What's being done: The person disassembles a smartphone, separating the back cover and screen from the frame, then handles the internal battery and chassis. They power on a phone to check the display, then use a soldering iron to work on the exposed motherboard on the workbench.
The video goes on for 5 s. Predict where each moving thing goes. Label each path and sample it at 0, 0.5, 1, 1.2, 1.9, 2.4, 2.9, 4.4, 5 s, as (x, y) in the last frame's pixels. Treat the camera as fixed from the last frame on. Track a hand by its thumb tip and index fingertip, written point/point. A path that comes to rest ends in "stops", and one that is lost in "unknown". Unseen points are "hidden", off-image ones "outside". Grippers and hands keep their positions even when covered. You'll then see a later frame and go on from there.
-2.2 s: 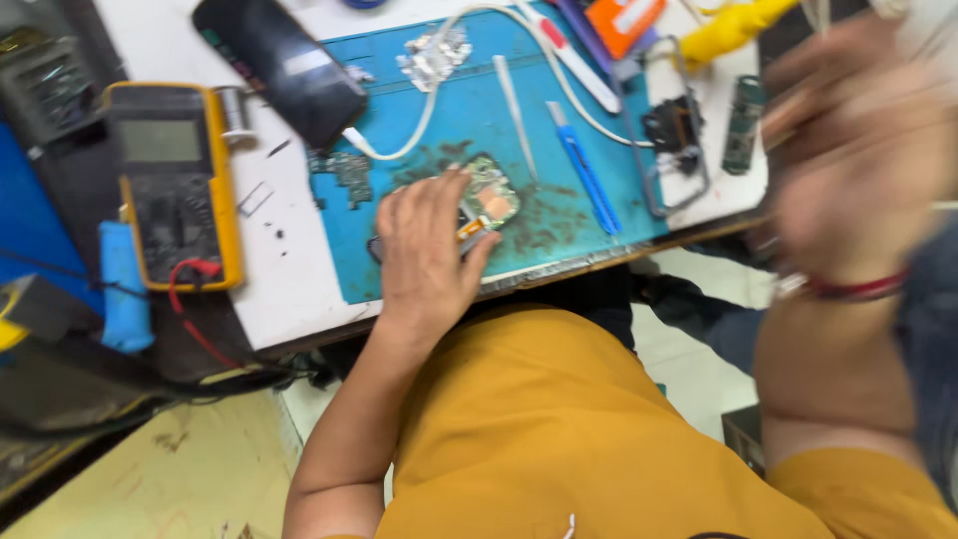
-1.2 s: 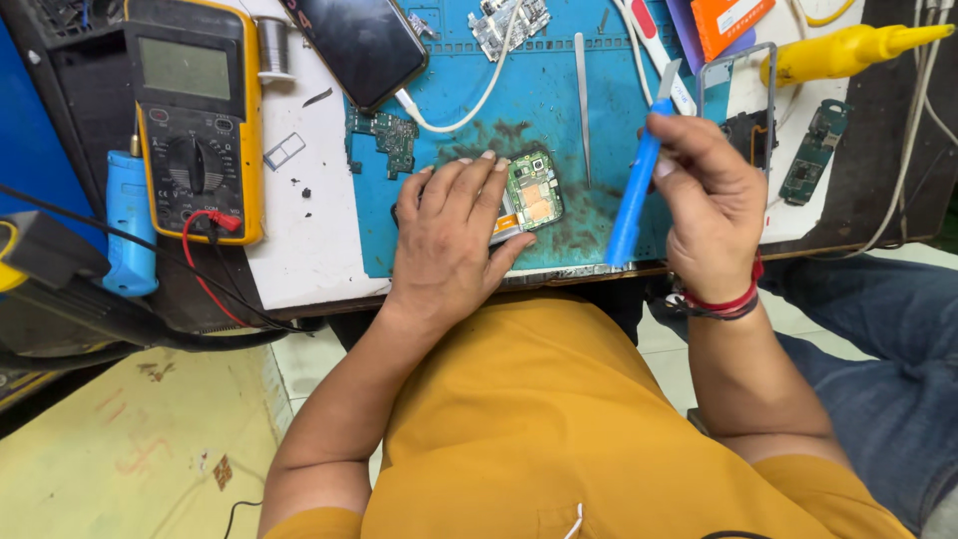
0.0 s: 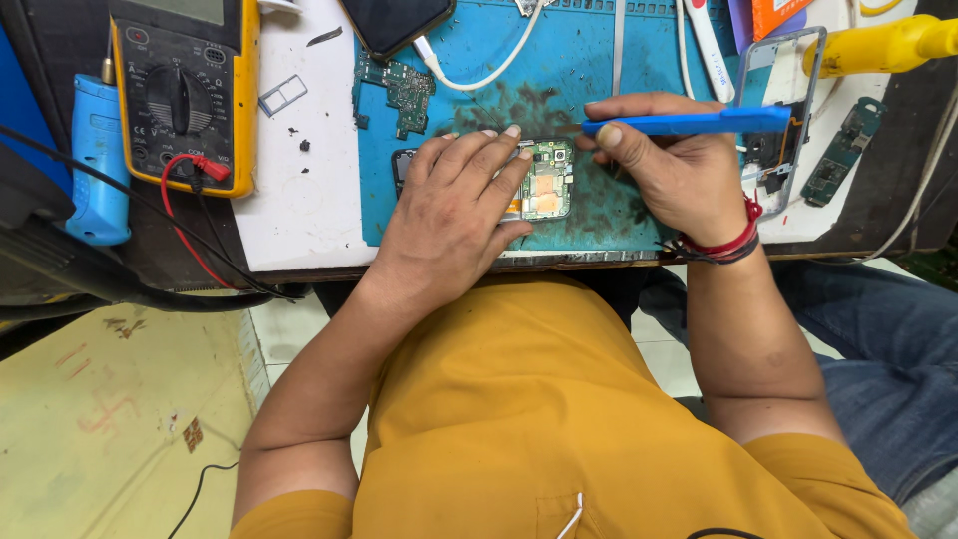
blue utility knife: (681, 123) (666, 153) (675, 118) (681, 76) (621, 120) (603, 112) (598, 100) (552, 191) (553, 242)
left hand: (529, 233)/(524, 156) (528, 233)/(522, 156) (530, 229)/(523, 151) (536, 227)/(526, 142) (554, 232)/(532, 148) (554, 241)/(535, 144) (553, 236)/(541, 127) (546, 217)/(529, 142) (557, 214)/(538, 173)
right hand: (599, 139)/(593, 116) (589, 162)/(588, 135) (593, 150)/(588, 125) (586, 125)/(584, 111) (602, 139)/(598, 132) (568, 152)/(588, 142) (564, 143)/(589, 134) (568, 202)/(561, 142) (555, 213)/(549, 180)

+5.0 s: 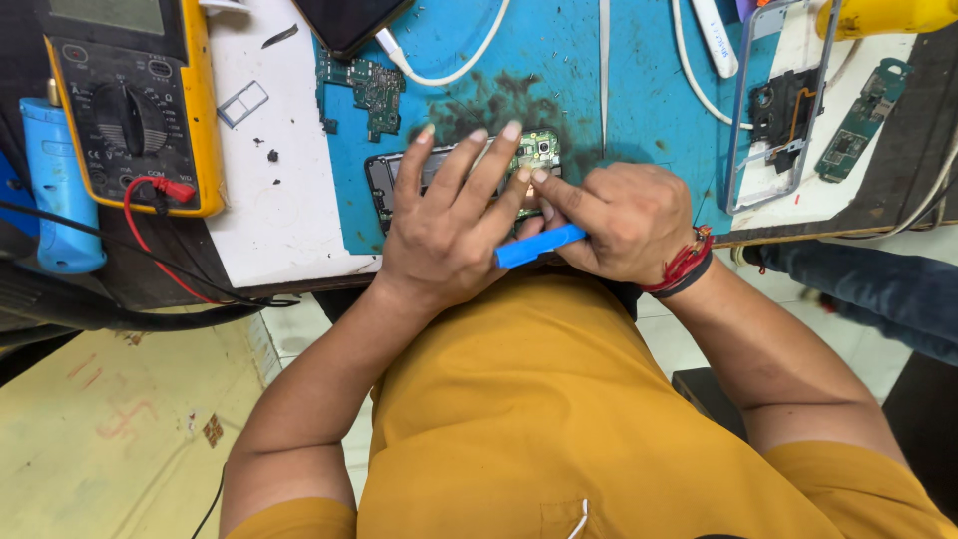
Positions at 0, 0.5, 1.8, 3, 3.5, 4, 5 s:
blue utility knife: (542, 244) (704, 147) (777, 155) (690, 179) (680, 182) (696, 180) (679, 192)
opened phone chassis with motherboard: (467, 178) (470, 184) (467, 195) (486, 187) (488, 187) (501, 192) (483, 197)
left hand: (545, 214)/(524, 169) (533, 220)/(511, 152) (460, 236)/(404, 149) (473, 239)/(421, 161) (476, 238)/(423, 162) (482, 246)/(448, 168) (463, 266)/(434, 225)
right hand: (544, 211)/(535, 177) (646, 135)/(641, 113) (739, 141)/(666, 132) (643, 141)/(657, 116) (634, 144)/(657, 110) (670, 152)/(688, 94) (665, 178)/(667, 114)

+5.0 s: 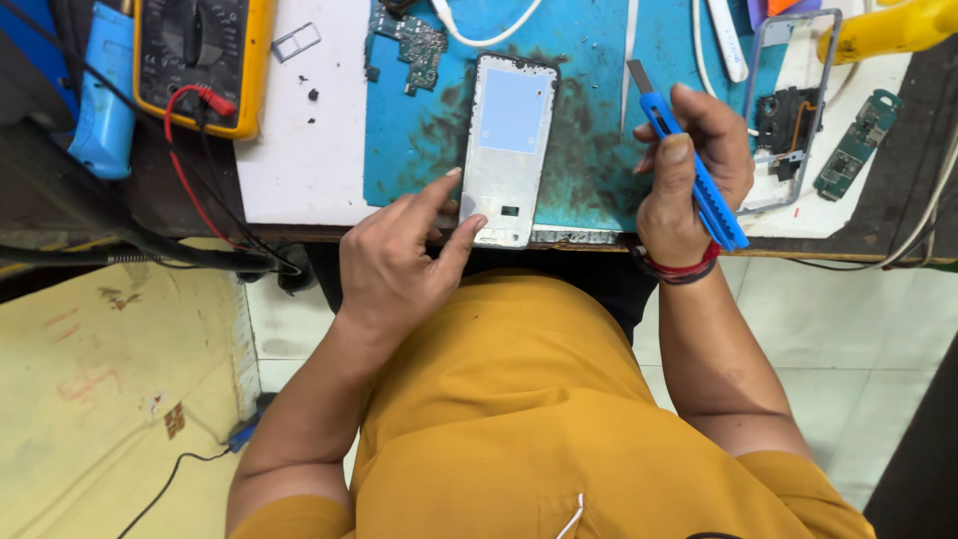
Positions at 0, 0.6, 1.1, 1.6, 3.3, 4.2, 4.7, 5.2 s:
blue utility knife: (690, 165) (575, 131) (566, 111) (560, 119) hidden (678, 27) outside outside
opened phone chassis with motherboard: (506, 151) (500, 154) (499, 151) (503, 150) (497, 159) (498, 179) stops
purple phone back cover: (766, 24) (766, 24) (766, 24) (766, 24) hidden (490, 54) (319, 140) (315, 147)
white charging cable: (501, 36) (501, 36) (501, 36) (501, 36) (501, 36) (501, 36) (501, 36) (566, 59)
left hand: (477, 218)/(456, 173) (513, 278)/(467, 117) (515, 267)/(474, 126) (513, 265)/(475, 127) (499, 216)/(464, 108) outside (125, 116)/(318, 48) (111, 134)/(305, 49)
right hand: (679, 145)/(683, 95) (534, 121)/(542, 85) (524, 97)/(527, 68) (517, 110)/(519, 84) unknown

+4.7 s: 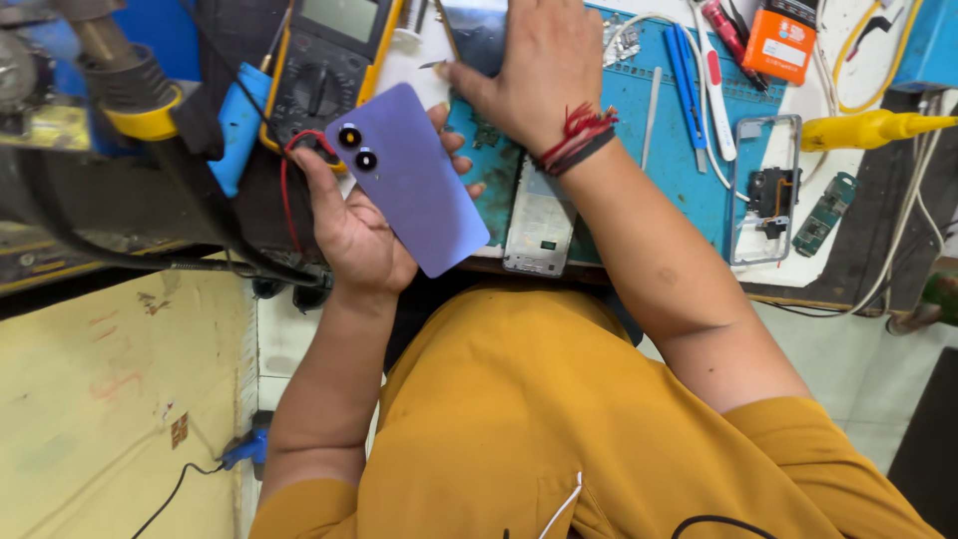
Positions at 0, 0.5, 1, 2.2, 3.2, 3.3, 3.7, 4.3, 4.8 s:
purple phone back cover: (409, 180) (404, 188) (505, 120) (521, 119) stops
black smartphone in a case: (479, 33) (596, 34) (755, 36) (697, 76) (684, 90) (678, 88) (683, 93) (694, 99) (693, 110)
white charging cable: (698, 97) (674, 132) (654, 163) (623, 206) (622, 219) (615, 219) (611, 220) (610, 227) (618, 237)
left hand: (291, 155)/(432, 115) (283, 168)/(424, 116) (401, 79)/(522, 54) (447, 70)/(552, 57) (455, 73)/(555, 64) (456, 73)/(555, 65) (453, 74)/(555, 65) (468, 75)/(554, 63) (461, 77)/(554, 64)

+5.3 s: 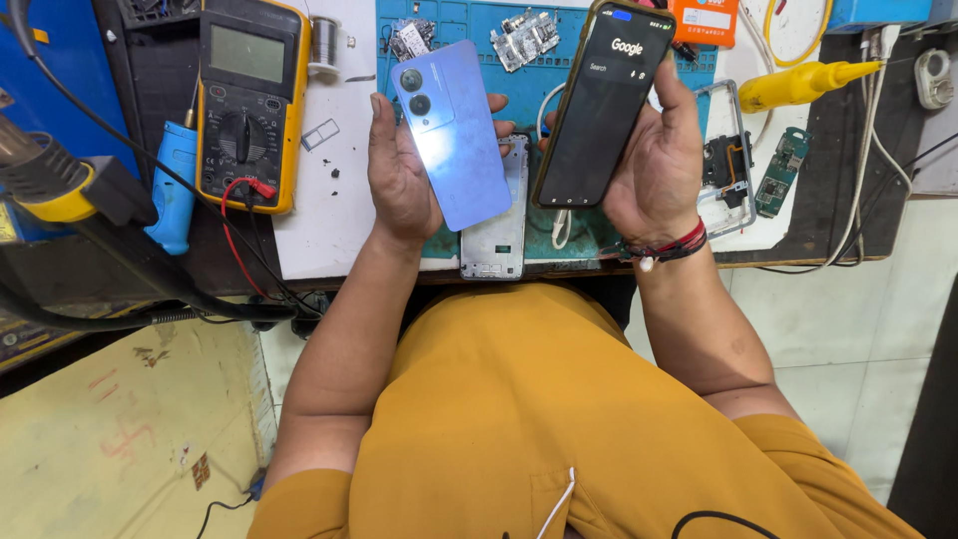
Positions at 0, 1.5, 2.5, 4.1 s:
purple phone back cover: (451, 135) outside (378, 47) (398, 65)
black smartphone in a case: (602, 105) (447, 117) (469, 144) (490, 183)
white charging cable: (560, 232) (577, 119) (575, 140) (593, 160)
left hand: (371, 104)/(468, 73) outside outside (277, 5)/outside
right hand: (676, 65)/(583, 70) (502, 222)/(435, 113) (486, 253)/(466, 171) (505, 279)/(483, 199)

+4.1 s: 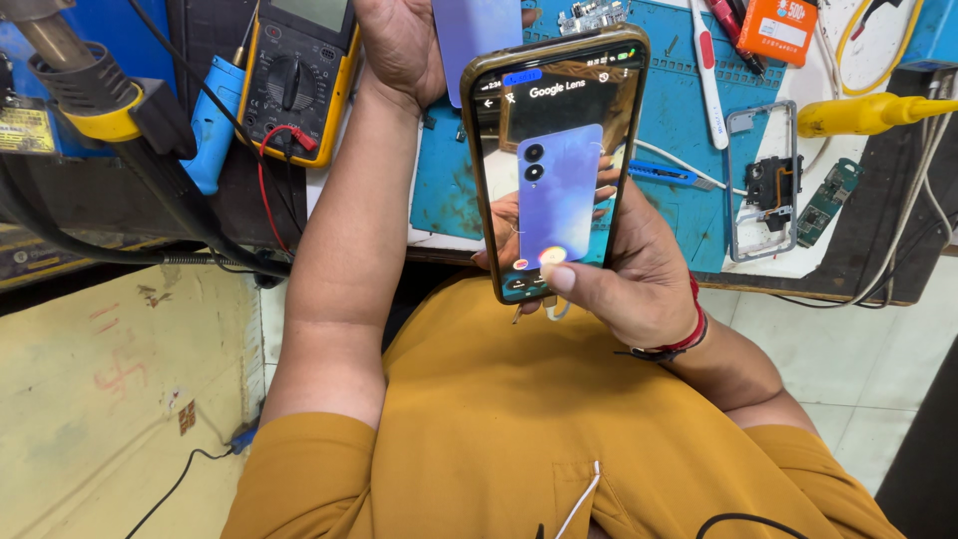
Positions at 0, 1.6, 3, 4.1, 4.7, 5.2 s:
purple phone back cover: (472, 30) outside stops
black smartphone in a case: (552, 165) (680, 157) (703, 124) (701, 123) (707, 124) (720, 108)
white charging cable: (666, 156) (633, 286) (597, 166) stops
left hand: outside outside (530, 227)/(524, 211) (531, 230)/(525, 214) unknown
right hand: (552, 266)/(542, 181) (671, 217)/(657, 146) (714, 162)/(687, 125) (683, 170)/(682, 120) (704, 174)/(685, 124) (740, 159)/(696, 105)

